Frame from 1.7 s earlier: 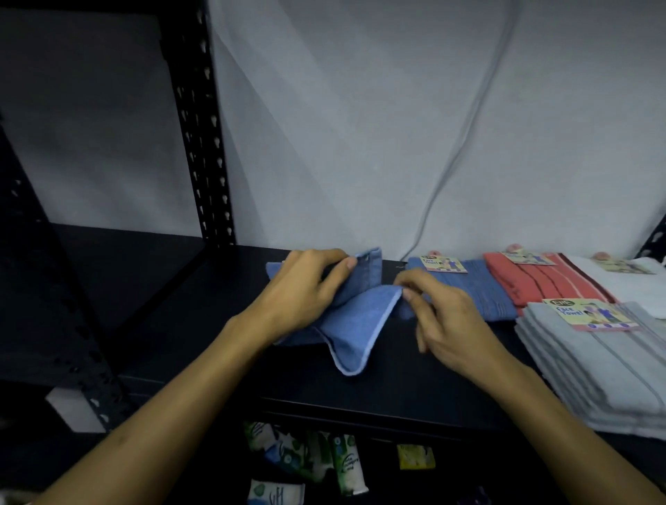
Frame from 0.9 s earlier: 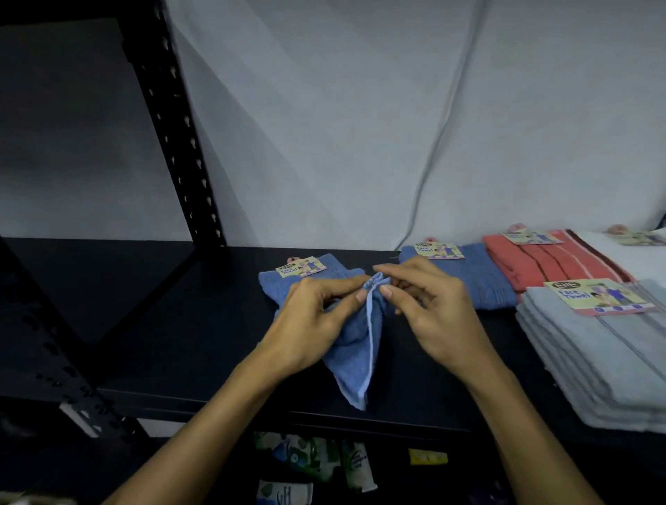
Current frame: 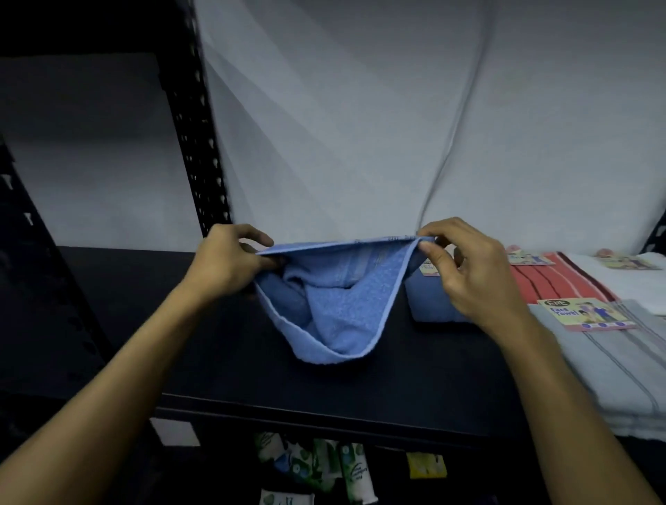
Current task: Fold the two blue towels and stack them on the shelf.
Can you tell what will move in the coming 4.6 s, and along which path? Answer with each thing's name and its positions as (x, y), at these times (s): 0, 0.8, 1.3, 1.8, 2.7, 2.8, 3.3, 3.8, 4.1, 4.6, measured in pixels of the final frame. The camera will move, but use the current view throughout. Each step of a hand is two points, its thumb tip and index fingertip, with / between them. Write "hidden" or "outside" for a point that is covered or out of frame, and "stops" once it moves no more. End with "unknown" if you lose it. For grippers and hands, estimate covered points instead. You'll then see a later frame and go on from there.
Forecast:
blue face towel: (338, 297) (344, 247) (350, 246) (359, 213) (357, 358) (345, 362) (353, 336) (351, 335) (336, 344) (323, 325)
left hand: (280, 260)/(271, 249) (224, 188)/(236, 195) (236, 184)/(223, 198) (222, 156)/(204, 176) (303, 304)/(305, 317) (309, 310)/(308, 321) (310, 326)/(324, 337) (310, 316)/(317, 334) (290, 317)/(286, 313) (224, 285)/(231, 289)
right hand: (426, 243)/(421, 241) (457, 155)/(466, 148) (478, 157)/(477, 148) (483, 101)/(475, 89) (338, 279)/(335, 262) (330, 302)/(329, 284) (325, 332)/(320, 322) (322, 340)/(309, 329) (353, 340)/(353, 317) (434, 365)/(423, 364)

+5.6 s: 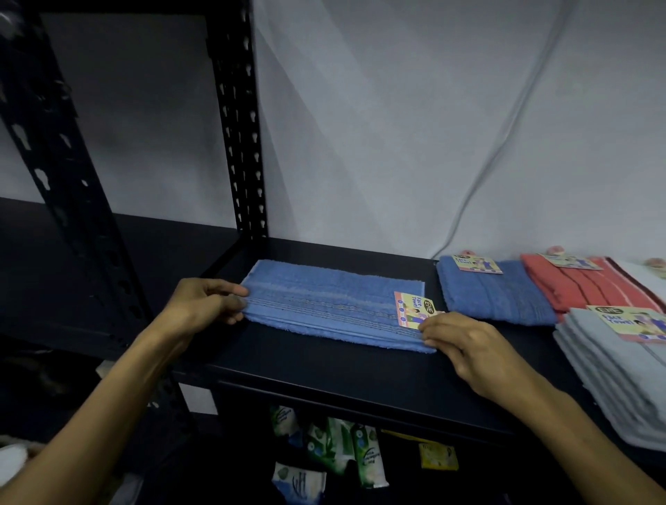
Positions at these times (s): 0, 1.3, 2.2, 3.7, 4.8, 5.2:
blue face towel: (335, 305) (327, 304) (353, 311) (353, 188) (371, 338) (381, 315)
left hand: (240, 307)/(243, 298) (267, 327)/(266, 320) (307, 294)/(296, 301) (328, 59)/(326, 40) (311, 382)/(316, 368) (349, 264)/(346, 265)
right hand: (430, 345)/(423, 342) (323, 325)/(331, 310) (339, 393)/(335, 375) (403, 83)/(428, 65) (402, 420)/(386, 396) (416, 279)/(418, 279)

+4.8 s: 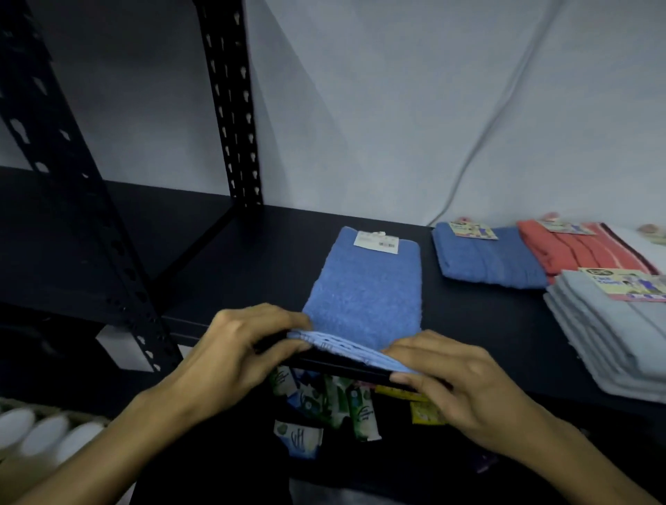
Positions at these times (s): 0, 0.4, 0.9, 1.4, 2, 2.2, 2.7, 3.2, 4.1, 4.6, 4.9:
blue face towel: (367, 297) (377, 277) (373, 276) (374, 278) (380, 278) (367, 275) (365, 275) (378, 274) (395, 287) (387, 296) (388, 300)
left hand: (308, 338)/(313, 325) (346, 226)/(343, 228) (348, 234)/(343, 240) (356, 226)/(355, 220) (371, 269)/(369, 237) (365, 264)/(363, 236) (355, 284)/(345, 244) (363, 295)/(373, 277) (350, 274)/(340, 286) (372, 272)/(368, 249) (374, 291)/(352, 253)
right hand: (396, 372)/(381, 351) (413, 241)/(414, 241) (404, 243)/(405, 248) (414, 240)/(409, 238) (400, 260)/(402, 248) (377, 250)/(386, 236) (387, 264)/(390, 239) (404, 321)/(408, 283) (354, 255)/(359, 236) (406, 278)/(411, 252) (429, 299)/(432, 274)

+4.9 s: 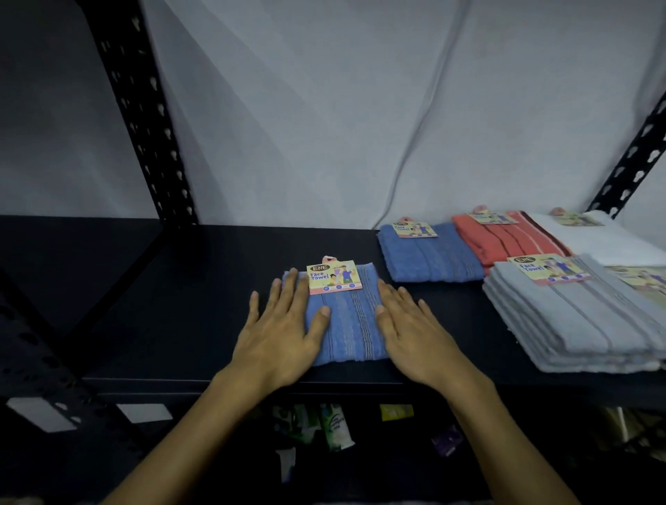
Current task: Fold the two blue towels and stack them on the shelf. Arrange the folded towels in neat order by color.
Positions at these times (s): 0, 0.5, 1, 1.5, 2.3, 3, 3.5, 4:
blue face towel: (341, 314) (350, 312) (394, 224) (422, 241) (412, 246) (428, 244) (421, 244) (407, 238)
left hand: (326, 309)/(299, 271) (333, 283)/(322, 274) (390, 187)/(383, 175) (405, 223)/(395, 227) (410, 228)/(384, 214) (418, 229)/(389, 197) (417, 250)/(404, 231) (533, 283)/(510, 296)
right hand: (381, 308)/(381, 281) (398, 321)/(402, 324) (451, 239)/(472, 231) (460, 235)/(479, 213) (435, 250)/(440, 224) (530, 259)/(527, 235) (556, 287)/(547, 264) (557, 291)/(580, 270)

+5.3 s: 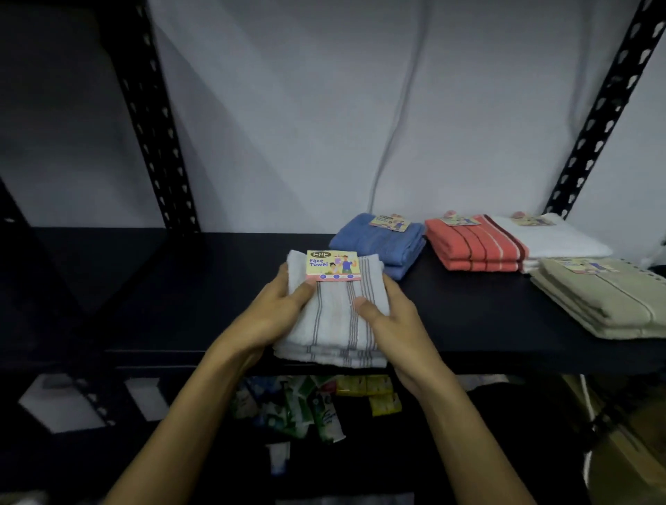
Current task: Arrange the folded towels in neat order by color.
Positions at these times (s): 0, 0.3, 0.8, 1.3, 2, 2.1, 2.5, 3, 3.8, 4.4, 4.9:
stack of grey striped towels: (333, 309) (253, 278) (245, 275) (243, 272) (248, 270) (248, 270) (236, 275) (217, 240) (211, 241) (205, 240) (210, 236)
left hand: (314, 276)/(311, 263) (240, 264)/(235, 256) (230, 247)/(231, 240) (229, 250)/(208, 233) (223, 238)/(210, 219) (236, 236)/(233, 218) (204, 237)/(207, 231) (178, 274)/(161, 260) (173, 224)/(176, 225) (172, 229)/(169, 217) (172, 223)/(155, 208)
right hand: (361, 298)/(363, 266) (284, 265)/(275, 245) (252, 244)/(251, 242) (266, 250)/(281, 229) (273, 241)/(287, 212) (259, 228)/(265, 200) (215, 256)/(226, 230) (183, 236)/(200, 217) (222, 222)/(238, 202) (207, 221)/(220, 197) (241, 213)/(256, 198)

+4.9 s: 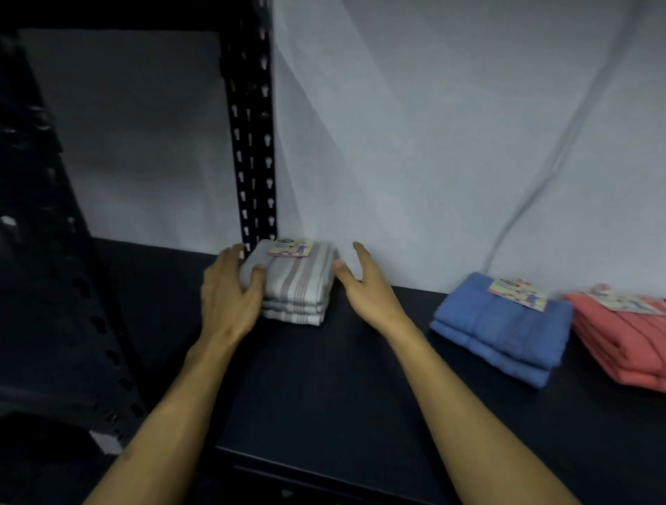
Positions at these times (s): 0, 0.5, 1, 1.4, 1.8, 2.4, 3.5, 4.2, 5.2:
blue face towel: (505, 319) (517, 322) (504, 321) (508, 322) (502, 326) (510, 335) (365, 297) stops
blue face towel: (493, 355) (508, 365) (495, 366) (495, 369) (492, 371) (510, 379) (361, 331) stops
stack of grey striped towels: (291, 279) (275, 276) stops
left hand: (257, 267)/(242, 246) (480, 304)/(458, 279) (478, 316)/(482, 303) (473, 309)/(480, 284) (471, 327)/(462, 289) (515, 306)/(506, 289) (319, 278)/(308, 273) (337, 326)/(313, 259) (338, 293)/(314, 263)
right hand: (337, 264)/(353, 244) (554, 333)/(592, 313) (554, 338)/(560, 309) (577, 341)/(580, 310) (548, 345)/(565, 325) (531, 320)/(526, 299) (395, 288)/(398, 276) (369, 340)/(379, 280) (383, 292)/(388, 268)

